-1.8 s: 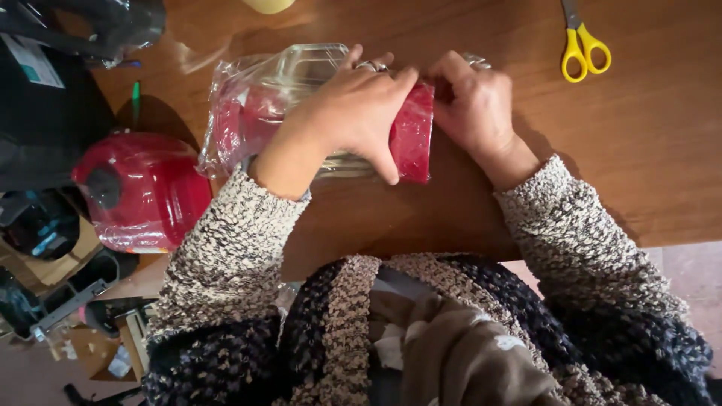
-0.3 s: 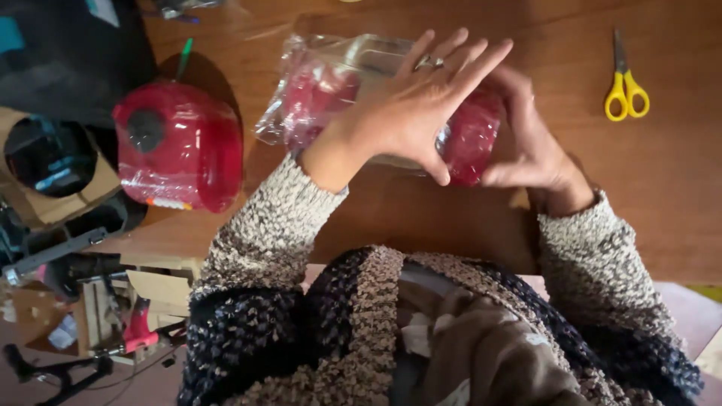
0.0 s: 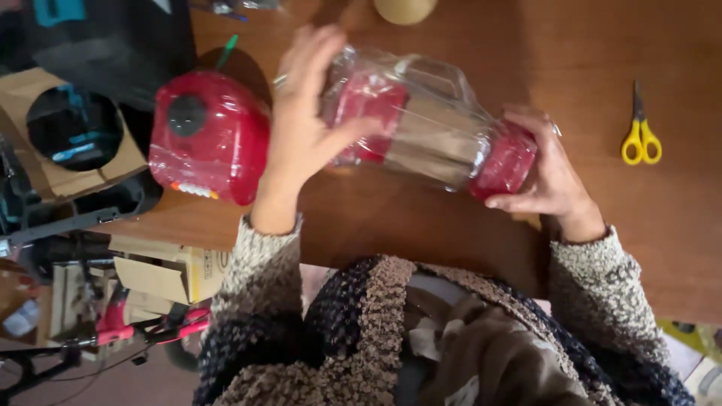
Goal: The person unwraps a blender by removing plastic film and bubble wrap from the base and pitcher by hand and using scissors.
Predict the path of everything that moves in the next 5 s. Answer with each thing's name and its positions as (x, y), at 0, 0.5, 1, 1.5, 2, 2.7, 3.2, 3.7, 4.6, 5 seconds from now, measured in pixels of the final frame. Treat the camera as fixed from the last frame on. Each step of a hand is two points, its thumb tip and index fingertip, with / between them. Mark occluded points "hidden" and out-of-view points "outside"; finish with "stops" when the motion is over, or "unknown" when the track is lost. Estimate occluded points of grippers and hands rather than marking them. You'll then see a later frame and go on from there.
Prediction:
plastic-wrapped blender pitcher with red lid: (426, 130) (409, 115) (418, 111) (415, 99) (511, 127) (505, 169) (517, 179) (520, 179) (510, 183) (503, 183)
left hand: (382, 140)/(357, 55) (333, 137)/(330, 103) (297, 116)/(350, 108) (275, 115)/(345, 90) (372, 226)/(396, 153) (432, 169)/(498, 133) (429, 208)/(426, 199) (421, 206)/(427, 194) (443, 217)/(444, 187) (461, 189)/(445, 150)
right hand: (489, 207)/(512, 116) (437, 196)/(470, 94) (404, 164)/(395, 71) (419, 172)/(478, 73) (467, 204)/(500, 146) (535, 257)/(576, 233) (520, 257)/(540, 228) (498, 247)/(502, 183) (580, 254)/(593, 246) (576, 241)/(614, 250)

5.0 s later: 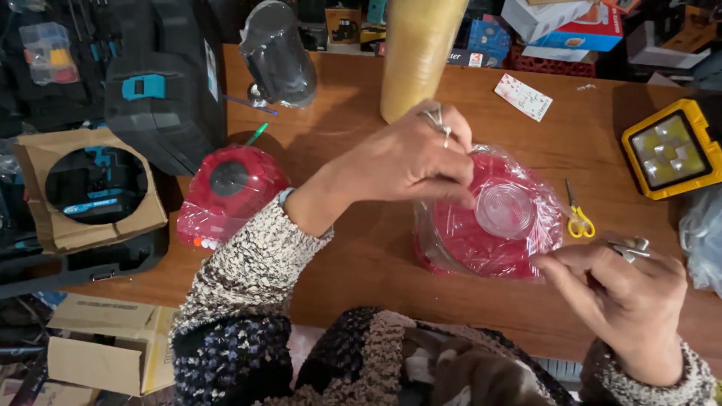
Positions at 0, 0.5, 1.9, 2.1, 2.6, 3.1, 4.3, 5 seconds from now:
plastic-wrapped blender pitcher with red lid: (491, 217) (480, 222) (472, 212) (473, 210) (474, 213) (475, 209) (486, 233) (481, 234)
left hand: (470, 212)/(456, 191) (464, 209)/(441, 182) (434, 144)/(421, 148) (442, 162)/(419, 163) (429, 154)/(413, 141) (428, 127)/(412, 107) (478, 167)/(495, 162) (469, 165)/(482, 159)
right hand: (537, 261)/(562, 264) (525, 255)/(537, 237) (466, 280)/(461, 235) (465, 277)/(461, 232) (463, 274)/(459, 232) (463, 269)/(460, 222) (572, 233)/(580, 225) (580, 231)/(588, 222)

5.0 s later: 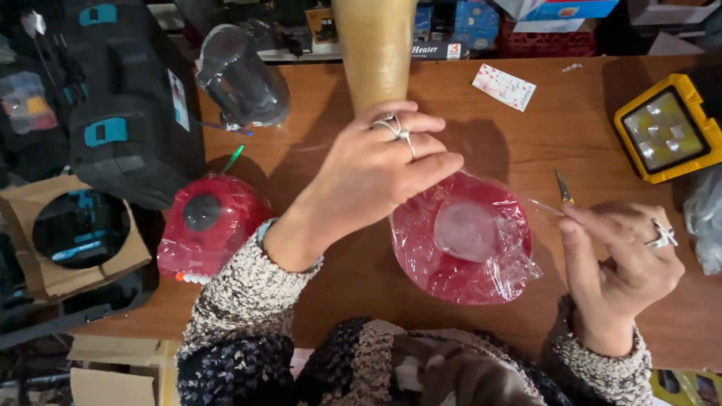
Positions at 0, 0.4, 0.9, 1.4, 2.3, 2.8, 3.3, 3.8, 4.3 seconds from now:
plastic-wrapped blender pitcher with red lid: (463, 235) (460, 230) (470, 217) (468, 215) (463, 207) (462, 214) (467, 214) (463, 223) (462, 221)
left hand: (439, 168)/(451, 161) (438, 176)/(456, 163) (473, 232)/(473, 205) (475, 240)/(475, 217) (476, 261)/(465, 248) (455, 275)/(429, 254) (450, 277)/(426, 257) (443, 279)/(414, 263) (441, 278)/(414, 262)
right hand: (567, 223)/(573, 214) (576, 220)/(589, 208) (538, 221)/(539, 191) (530, 203)/(531, 200) (535, 250)/(539, 216) (532, 215)/(533, 214) (523, 195)/(528, 200) (505, 194)/(513, 196) (498, 193)/(518, 185)

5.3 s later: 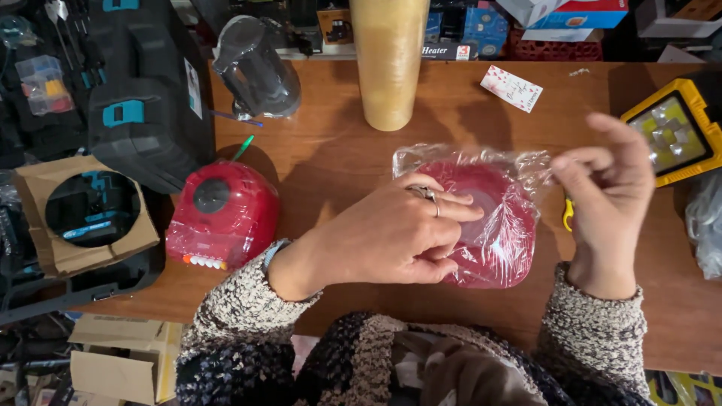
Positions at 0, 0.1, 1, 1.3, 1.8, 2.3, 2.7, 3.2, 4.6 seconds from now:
plastic-wrapped blender pitcher with red lid: (474, 221) (474, 221) (474, 217) (469, 214) (446, 212) (451, 216) (449, 214) (446, 211) (466, 214)
left hand: (450, 268)/(425, 258) (450, 268)/(442, 250) (458, 272)/(513, 232) (453, 264)/(510, 224) (420, 254)/(488, 211) (430, 263)/(494, 224) (430, 265)/(489, 221) (448, 263)/(465, 211) (473, 257)/(478, 236)
right hand: (553, 166)/(581, 132) (569, 159)/(604, 133) (553, 215)/(641, 186) (685, 291)/(669, 202) (489, 242)/(469, 202) (536, 294)/(529, 184) (481, 299)/(499, 206) (463, 307)/(494, 201) (470, 281)/(509, 235)

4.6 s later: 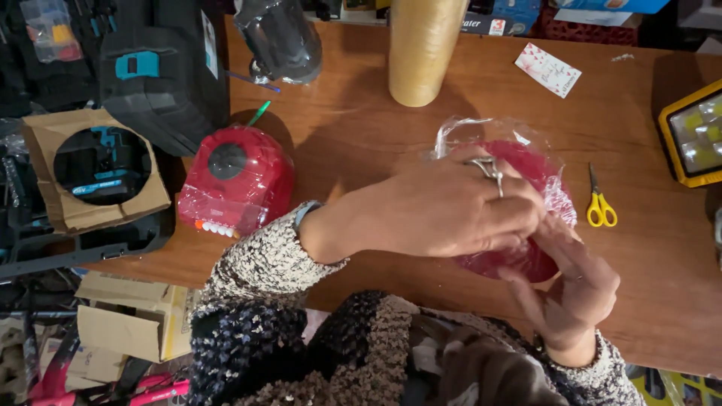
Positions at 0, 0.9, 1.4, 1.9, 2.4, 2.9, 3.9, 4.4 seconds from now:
plastic-wrapped blender pitcher with red lid: (508, 205) (506, 211) (504, 211) (504, 211) (506, 215) (503, 223) (505, 224) (510, 225)
left hand: (513, 253)/(520, 230) (507, 232)/(505, 209) (514, 237)/(501, 211) (517, 223)/(524, 201) (515, 222)/(528, 200) (533, 207)/(539, 191) (472, 202)/(461, 187) (482, 189)/(479, 151)
right hand: (502, 276)/(551, 231) (512, 269)/(552, 245) (507, 246)/(525, 241) (500, 252)/(510, 245) (496, 255)/(519, 242) (497, 258)/(521, 238) (502, 276)/(533, 248) (499, 271)/(535, 249)

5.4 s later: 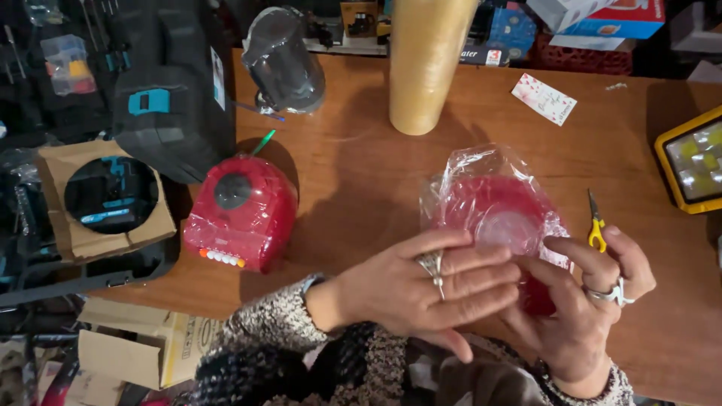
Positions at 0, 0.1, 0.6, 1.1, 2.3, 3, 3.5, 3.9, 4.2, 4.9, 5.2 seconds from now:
left hand: (474, 360)/(518, 289) (469, 349)/(510, 271) (482, 342)/(505, 209) (498, 363)/(516, 259) (508, 363)/(514, 273) (501, 358)/(516, 259) (502, 354)/(514, 260) (502, 354)/(510, 259) (500, 355)/(508, 257) (497, 342)/(505, 250) (504, 329)/(500, 237)
right hand: (501, 277)/(527, 263) (498, 280)/(524, 262) (492, 285)/(519, 259) (576, 251)/(594, 235) (517, 221)/(523, 213) (546, 249)/(566, 227) (538, 223)/(550, 221) (530, 242)/(533, 228) (577, 282)/(555, 228) (587, 288)/(552, 207) (593, 290)/(579, 188)

